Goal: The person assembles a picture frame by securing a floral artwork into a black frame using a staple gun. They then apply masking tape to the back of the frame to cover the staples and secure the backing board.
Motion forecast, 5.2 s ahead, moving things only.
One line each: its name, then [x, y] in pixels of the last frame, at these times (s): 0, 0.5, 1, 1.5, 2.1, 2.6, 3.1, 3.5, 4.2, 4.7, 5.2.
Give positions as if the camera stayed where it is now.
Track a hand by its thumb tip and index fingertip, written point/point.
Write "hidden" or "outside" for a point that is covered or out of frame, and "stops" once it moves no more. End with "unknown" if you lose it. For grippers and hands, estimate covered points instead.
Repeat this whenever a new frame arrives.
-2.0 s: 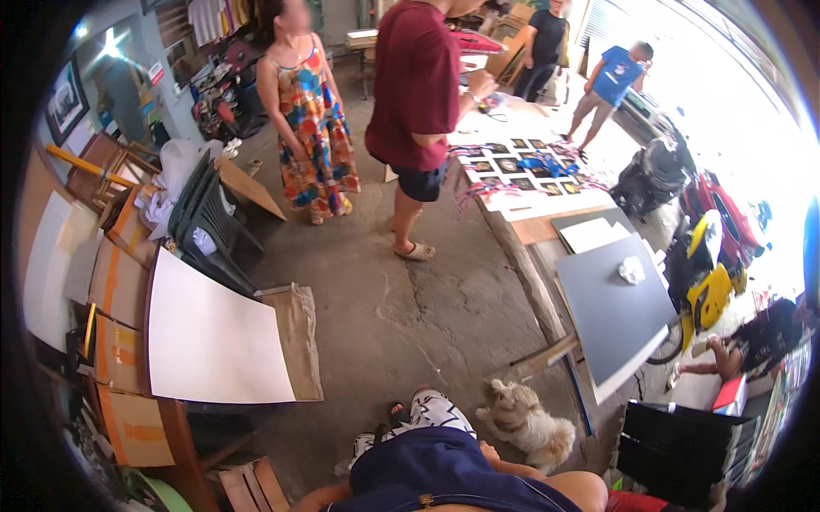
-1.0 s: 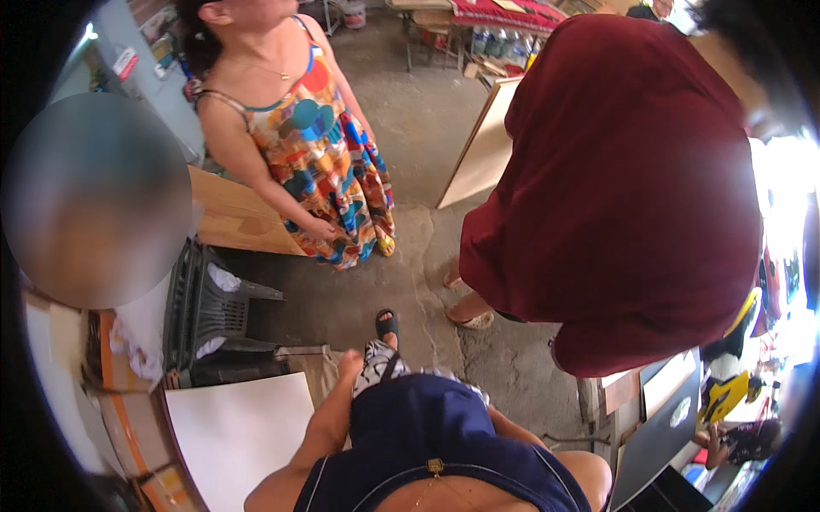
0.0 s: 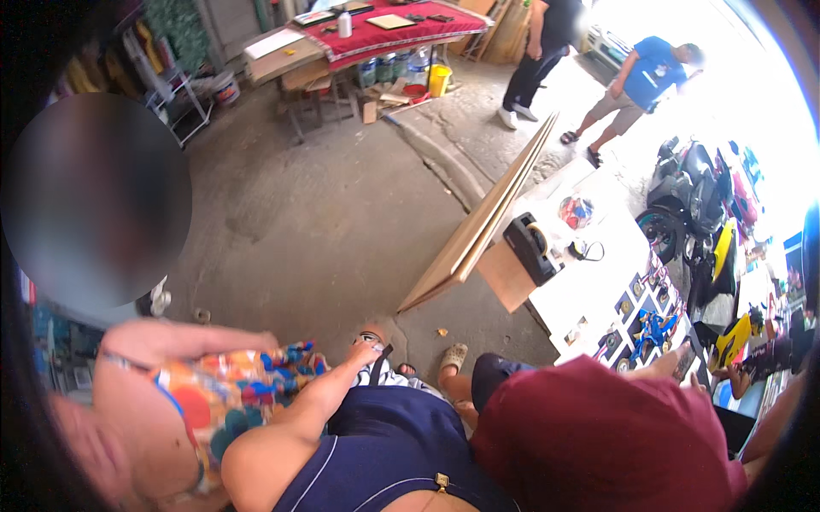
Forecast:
black picture frame with red flower artwork and plywood back: [391, 22] [391, 22] [391, 22] [391, 22] [391, 22] [391, 22] [382, 23] [381, 28] [381, 21] outside outside
left hand: [383, 354]/[378, 340] [324, 262]/[320, 268] [324, 211]/[323, 212] [367, 134]/[363, 132] [381, 95]/[379, 98] [381, 64]/[378, 67] [372, 39]/[361, 41] [371, 38]/[362, 42] [369, 31]/[363, 33] outside outside

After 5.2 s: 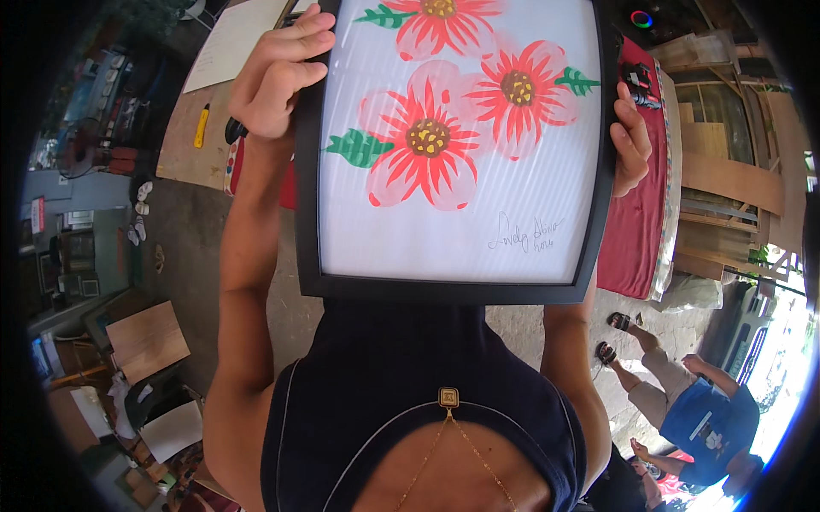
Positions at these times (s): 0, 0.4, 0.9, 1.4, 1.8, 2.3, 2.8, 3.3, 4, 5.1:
black picture frame with red flower artwork and plywood back: [457, 134] [462, 137] [398, 146] [392, 169] [406, 156] [418, 165] [416, 166] [413, 169] [401, 166] [408, 170]
dark red staple gun: [571, 234] [571, 234] [571, 234] [571, 234] [571, 234] [573, 238] [591, 232] [483, 152] [418, 117] [440, 123]
left hand: [333, 65]/[315, 63] [359, 112]/[342, 97] [399, 203]/[382, 195] [392, 222]/[391, 213] [397, 191]/[381, 198] [375, 202]/[367, 198] [375, 138]/[352, 129] [382, 119]/[365, 120] [382, 122]/[371, 122] [383, 119]/[372, 118]
right hand: [601, 128]/[615, 126] [568, 101]/[579, 83] [431, 109]/[424, 91] [381, 147]/[390, 138] [425, 196]/[434, 191] [534, 226]/[553, 211] [587, 239]/[585, 231] [491, 151]/[478, 141] [414, 127]/[421, 125] [445, 135]/[450, 131]

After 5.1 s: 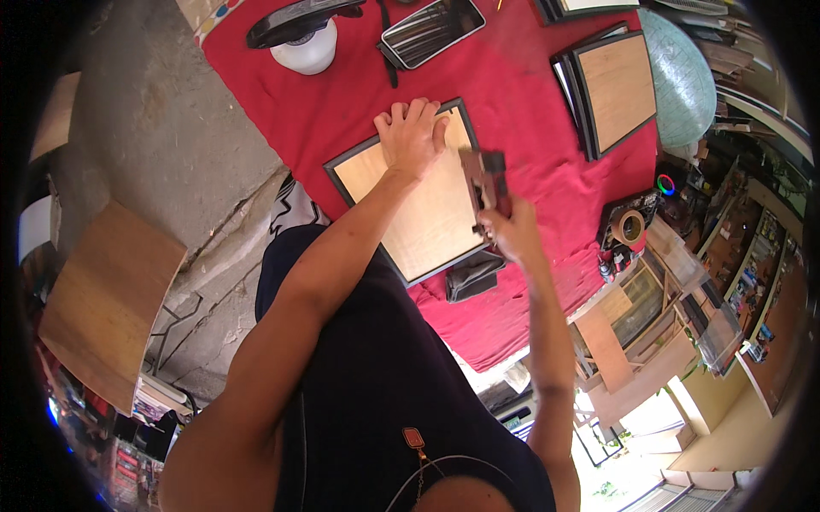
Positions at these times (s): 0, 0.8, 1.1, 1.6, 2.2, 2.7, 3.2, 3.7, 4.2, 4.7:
black picture frame with red flower artwork and plywood back: [416, 198] [417, 195] [415, 194] [412, 197] [429, 202] [418, 177] [424, 174] [426, 190] [429, 189] [429, 179]
dark red staple gun: [487, 192] [468, 212] [470, 212] [444, 188] [432, 197] [427, 181] [403, 240] [408, 256] [410, 260] [413, 236]
left hand: [444, 120]/[436, 105] [446, 106]/[429, 99] [436, 114]/[421, 94] [403, 152]/[390, 122] [443, 211]/[411, 164] [434, 197]/[435, 188] [379, 246]/[395, 239] [389, 259]/[399, 246] [400, 265]/[405, 243] [402, 250]/[398, 234]
right hand: [481, 214]/[486, 208] [450, 232]/[458, 223] [455, 228]/[463, 221] [433, 214]/[441, 204] [456, 220]/[467, 201] [399, 256]/[407, 259] [397, 252]/[403, 253] stops

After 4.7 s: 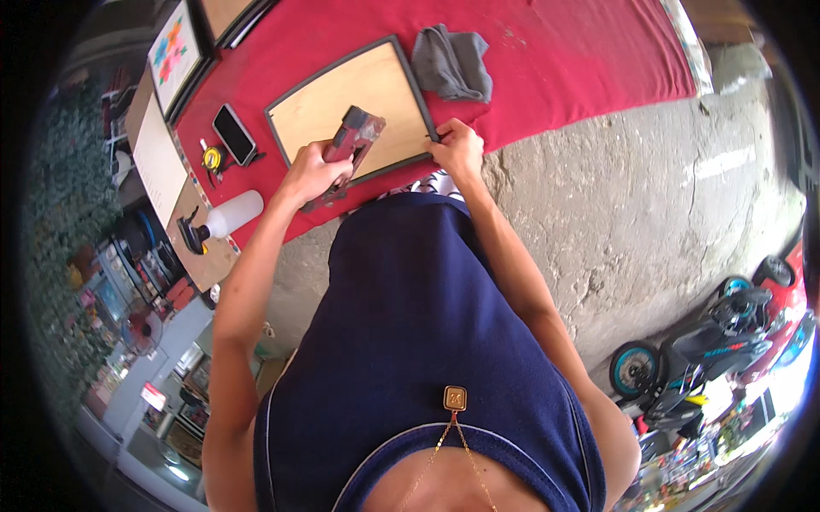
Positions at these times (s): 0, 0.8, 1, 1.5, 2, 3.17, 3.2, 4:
black picture frame with red flower artwork and plywood back: [351, 113] [342, 122] [339, 122] [329, 125] [325, 130] [351, 118] stops
dark red staple gun: [350, 150] [372, 122] [374, 120] [343, 167] [339, 170] [355, 131] [354, 132] [339, 132]
left hand: [351, 165]/[348, 163] [341, 156]/[319, 151] [329, 188]/[319, 188] [331, 181]/[323, 178] [332, 181]/[322, 178] [324, 184]/[316, 185] [323, 184]/[315, 185] [350, 136]/[350, 123]
right hand: [428, 145]/[439, 135] [359, 145]/[373, 135] [368, 143]/[370, 133] [357, 189]/[351, 163] [348, 182]/[344, 162] [347, 158]/[367, 141] [344, 159]/[365, 143] [411, 67]/[418, 64]

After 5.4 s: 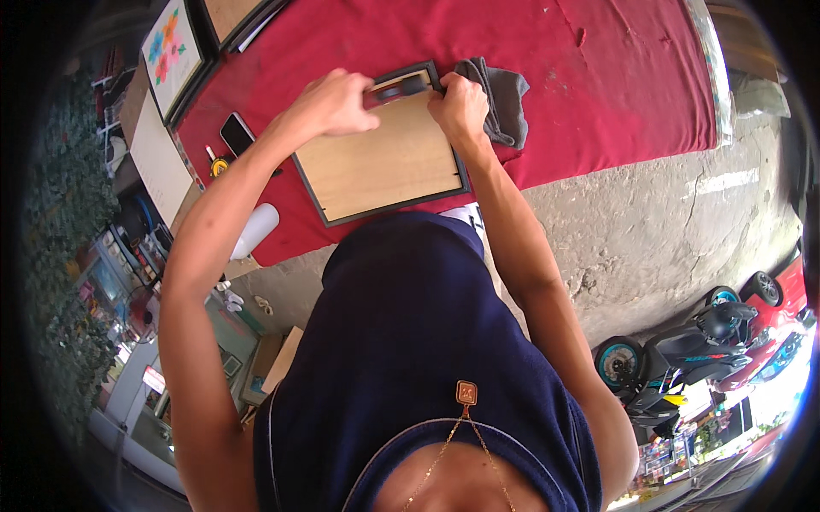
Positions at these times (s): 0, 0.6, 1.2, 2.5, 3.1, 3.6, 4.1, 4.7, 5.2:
black picture frame with red flower artwork and plywood back: [378, 146] [376, 141] [375, 142] [383, 134] [365, 138] [363, 148] [354, 151] [362, 149] [379, 143]
dark red staple gun: [391, 92] [408, 140] [427, 133] [355, 151] [362, 155] [352, 160] [333, 175] [353, 160] [415, 149]
left hand: [363, 119]/[362, 94] [391, 166]/[391, 143] [401, 156]/[393, 137] [375, 141]/[366, 147] [324, 173]/[310, 166] [331, 170]/[320, 164] [336, 170]/[325, 165] [333, 168]/[322, 166] [324, 171]/[319, 173]
right hand: [438, 94]/[445, 89] [448, 139]/[454, 125] [444, 137]/[447, 131] [434, 90]/[441, 74] [343, 170]/[363, 154] [376, 182]/[362, 157] [345, 191]/[346, 171] [367, 182]/[376, 164] [410, 169]/[422, 168]

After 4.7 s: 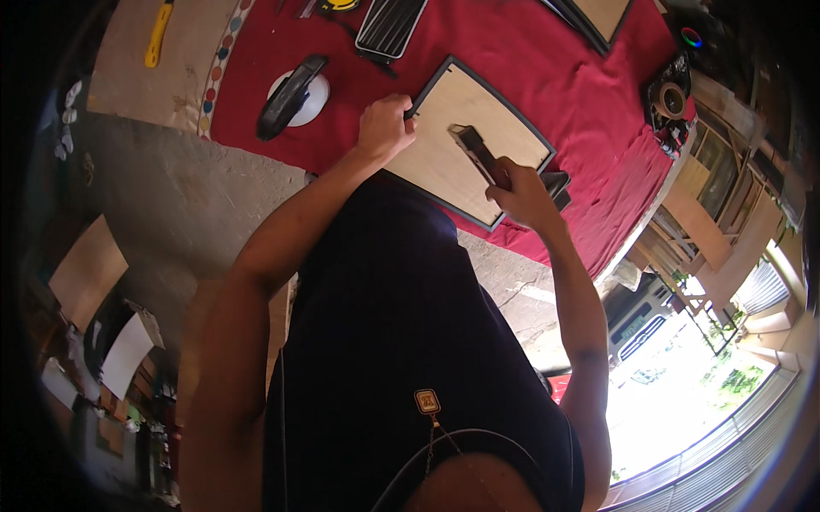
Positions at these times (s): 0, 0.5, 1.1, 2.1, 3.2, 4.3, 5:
dark red staple gun: [482, 159] [507, 189] [539, 185] [518, 164] [495, 137] [455, 108] [494, 230]
left hand: [413, 122]/[405, 109] [400, 114]/[387, 106] [504, 150]/[529, 135] [479, 128]/[507, 112] [460, 116]/[492, 95] [427, 90]/[451, 69] [439, 72]/[441, 55]
right hand: [489, 190]/[495, 179] [500, 200]/[492, 200] [536, 191]/[527, 196] [517, 167]/[511, 175] [493, 140]/[484, 155] [446, 111]/[438, 130] [489, 233]/[481, 241]

